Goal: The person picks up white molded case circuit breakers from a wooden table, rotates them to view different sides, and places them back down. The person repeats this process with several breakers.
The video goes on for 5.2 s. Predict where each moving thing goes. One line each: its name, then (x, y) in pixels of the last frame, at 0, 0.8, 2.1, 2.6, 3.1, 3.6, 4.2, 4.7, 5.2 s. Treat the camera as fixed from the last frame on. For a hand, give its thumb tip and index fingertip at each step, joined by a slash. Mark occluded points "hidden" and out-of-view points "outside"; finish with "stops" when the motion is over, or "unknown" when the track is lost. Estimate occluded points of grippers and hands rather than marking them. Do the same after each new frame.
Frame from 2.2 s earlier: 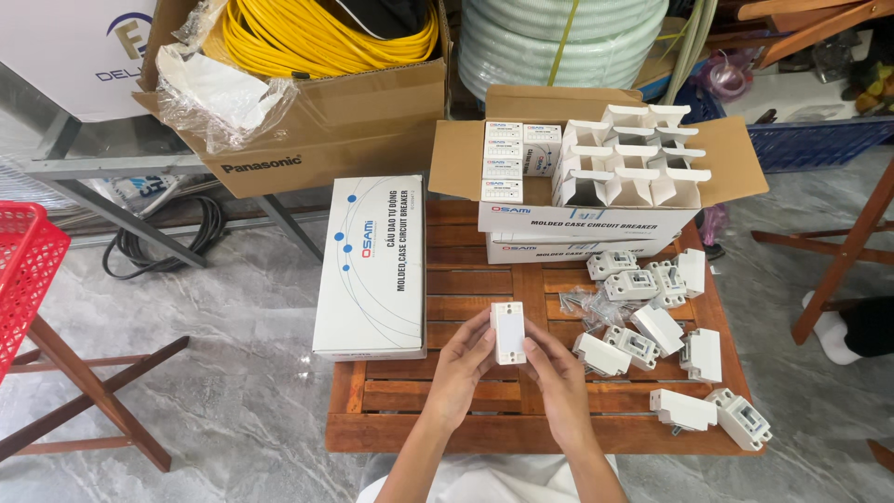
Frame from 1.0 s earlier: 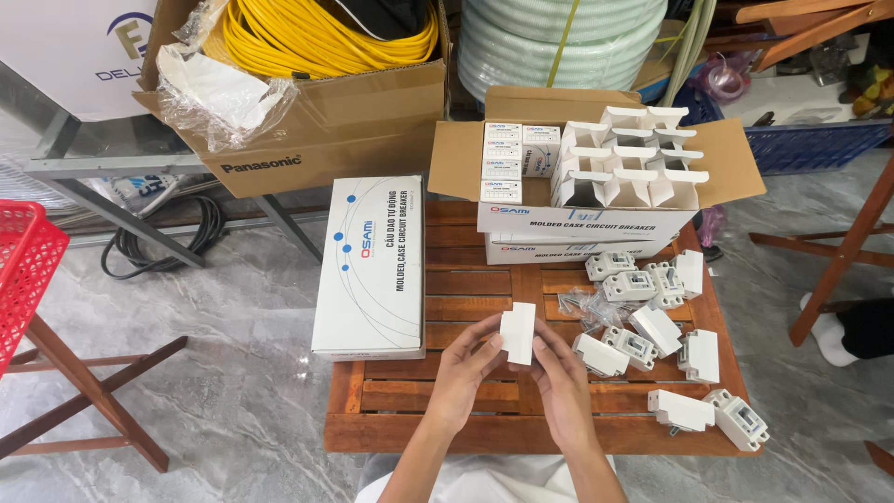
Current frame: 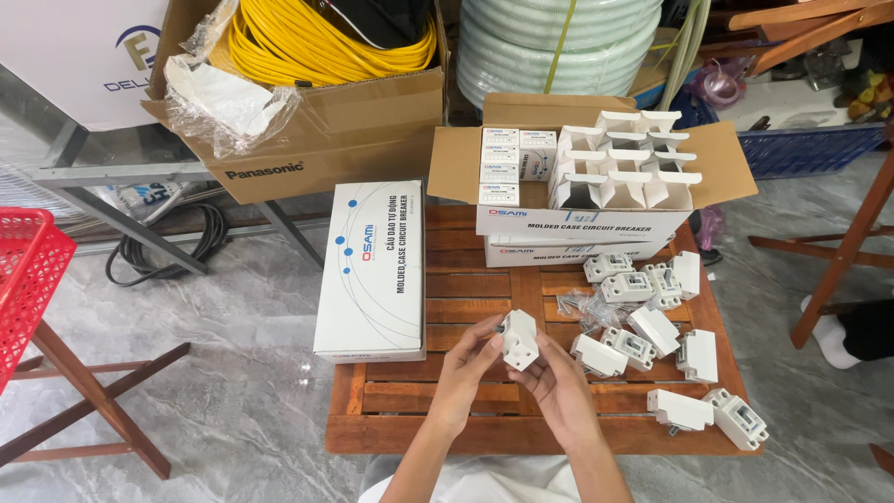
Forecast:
white circuit breaker: (520, 340) (512, 340) (518, 336) (523, 333) (523, 332) (526, 330) (585, 334) (616, 339) (612, 348)
small white breaker box: (580, 141) (580, 141) (580, 141) (580, 141) (580, 141) (580, 141) (591, 140) (581, 142) (583, 113)
left hand: (500, 340)/(506, 316) (491, 329)/(501, 338) (510, 347)/(501, 311) (517, 360)/(513, 323) (517, 360)/(514, 328) (516, 354)/(516, 327) (592, 156)/(586, 151) (591, 134)/(566, 162) (568, 111)/(559, 150)
right hand: (540, 340)/(525, 327) (531, 340)/(509, 353) (532, 349)/(540, 316) (539, 348)/(541, 327) (543, 345)/(545, 331) (543, 344)/(539, 331) (597, 346)/(608, 333) (637, 348)/(628, 326) (626, 355)/(613, 329)

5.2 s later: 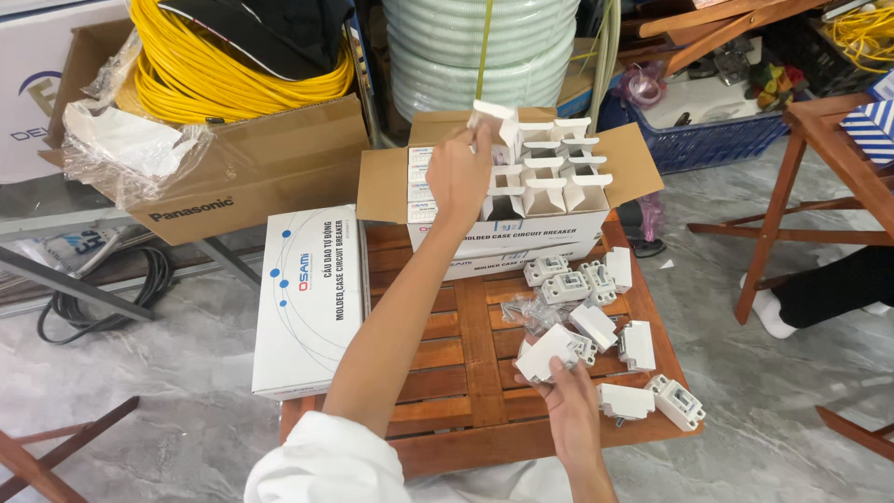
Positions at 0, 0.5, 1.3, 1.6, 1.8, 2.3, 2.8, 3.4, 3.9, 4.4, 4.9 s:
white circuit breaker: (548, 354) (533, 358) (466, 362) (459, 361) (458, 360) (455, 359) (454, 369) hidden hidden hidden hidden
small white breaker box: (494, 130) (424, 290) (460, 377) (457, 374) (459, 371) (459, 369) (460, 368) (465, 373) (464, 372) (464, 373) (461, 366)
small clear bag of screws: hidden hidden hidden hidden hidden hidden hidden (533, 317) (527, 308) (470, 373) (463, 373)
left hand: (480, 129)/(478, 166) (430, 299)/(414, 275) (474, 394)/(446, 349) (471, 396)/(450, 353) (470, 388)/(449, 352) (460, 382)/(449, 344) (459, 385)/(457, 356) (479, 397)/(458, 353) stops
right hand: (559, 360)/(548, 334) (530, 361)/(539, 346) (461, 377)/(483, 347) (455, 380)/(470, 353) (453, 382)/(472, 353) (454, 381)/(467, 347) (455, 394)/(462, 368) (538, 316)/(536, 307) (541, 305)/(537, 292) (484, 375)/(477, 360) (488, 390)/(462, 379)

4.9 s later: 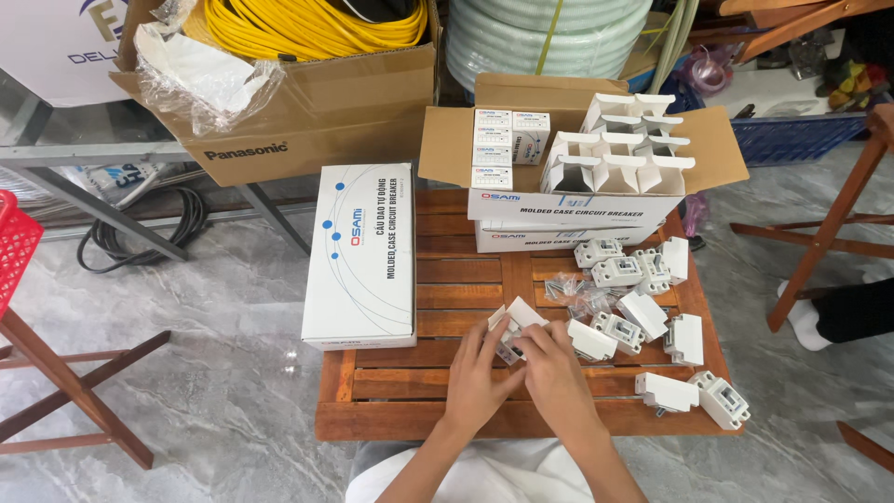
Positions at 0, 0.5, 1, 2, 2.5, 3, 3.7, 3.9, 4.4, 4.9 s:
small white breaker box: (513, 333) (512, 334) (506, 337) (511, 339) (512, 336) (569, 144) (537, 143) stops
left hand: (526, 366)/(508, 319) (520, 353)/(486, 311) (517, 357)/(493, 321) (477, 338)/(494, 341) (497, 347)/(507, 318) (535, 246)/(510, 165) (516, 216)/(508, 148) (514, 216)/(506, 148) (510, 214)/(502, 147) (528, 330)/(511, 284)
right hand: (536, 359)/(511, 345) (543, 350)/(541, 326) (519, 348)/(516, 335) (511, 363)/(511, 345) (514, 358)/(515, 343) (574, 178)/(599, 141) (537, 160)/(538, 129) (540, 161)/(537, 137) (581, 127)/(583, 93) (607, 275)/(648, 276)

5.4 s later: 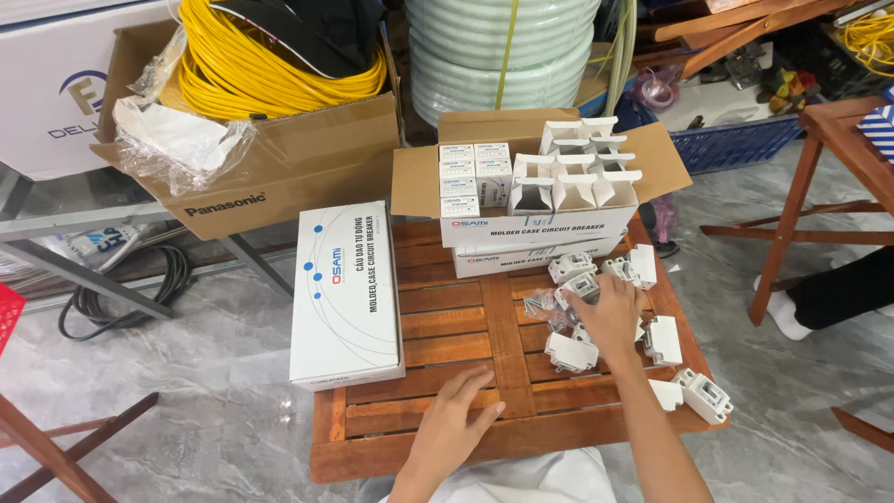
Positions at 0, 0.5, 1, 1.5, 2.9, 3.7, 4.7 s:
white circuit breaker: (580, 289) (495, 328) (480, 331) (482, 334) (483, 344) stops
left hand: (499, 406)/(493, 373) (482, 336)/(494, 314) (467, 340)/(476, 312) (471, 345)/(477, 316) (470, 344)/(480, 329) (461, 340)/(485, 337) (464, 339)/(487, 333)
right hand: (564, 294)/(593, 284) (496, 359)/(502, 307) (510, 357)/(497, 338) (511, 356)/(500, 340) (508, 358)/(496, 338) (504, 361)/(493, 344) (504, 362)/(494, 351)

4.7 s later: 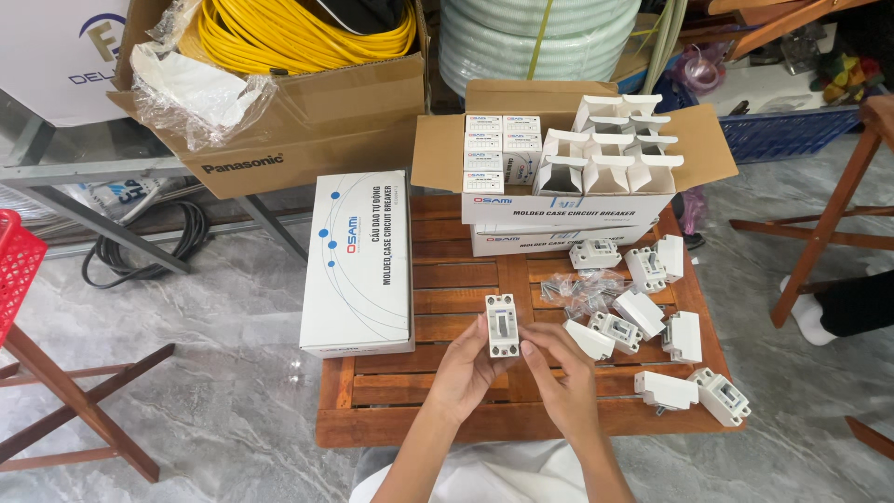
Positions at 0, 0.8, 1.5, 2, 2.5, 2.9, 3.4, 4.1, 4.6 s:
white circuit breaker: (501, 326) (513, 341) (496, 326) (498, 326) (510, 329) stops
left hand: (485, 319)/(509, 315) (497, 330)/(518, 318) (476, 318)/(497, 319) (478, 323)/(490, 321) (492, 332)/(506, 317) (492, 332)/(506, 319) (496, 333)/(509, 322) (493, 334)/(497, 310) (499, 337)/(498, 308)
right hand: (526, 346)/(515, 334) (525, 344)/(523, 327) (515, 353)/(512, 321) (519, 350)/(514, 322) (524, 349)/(522, 316) (520, 359)/(533, 333) (527, 361)/(537, 358) (540, 344)/(535, 323) (544, 341)/(536, 325)

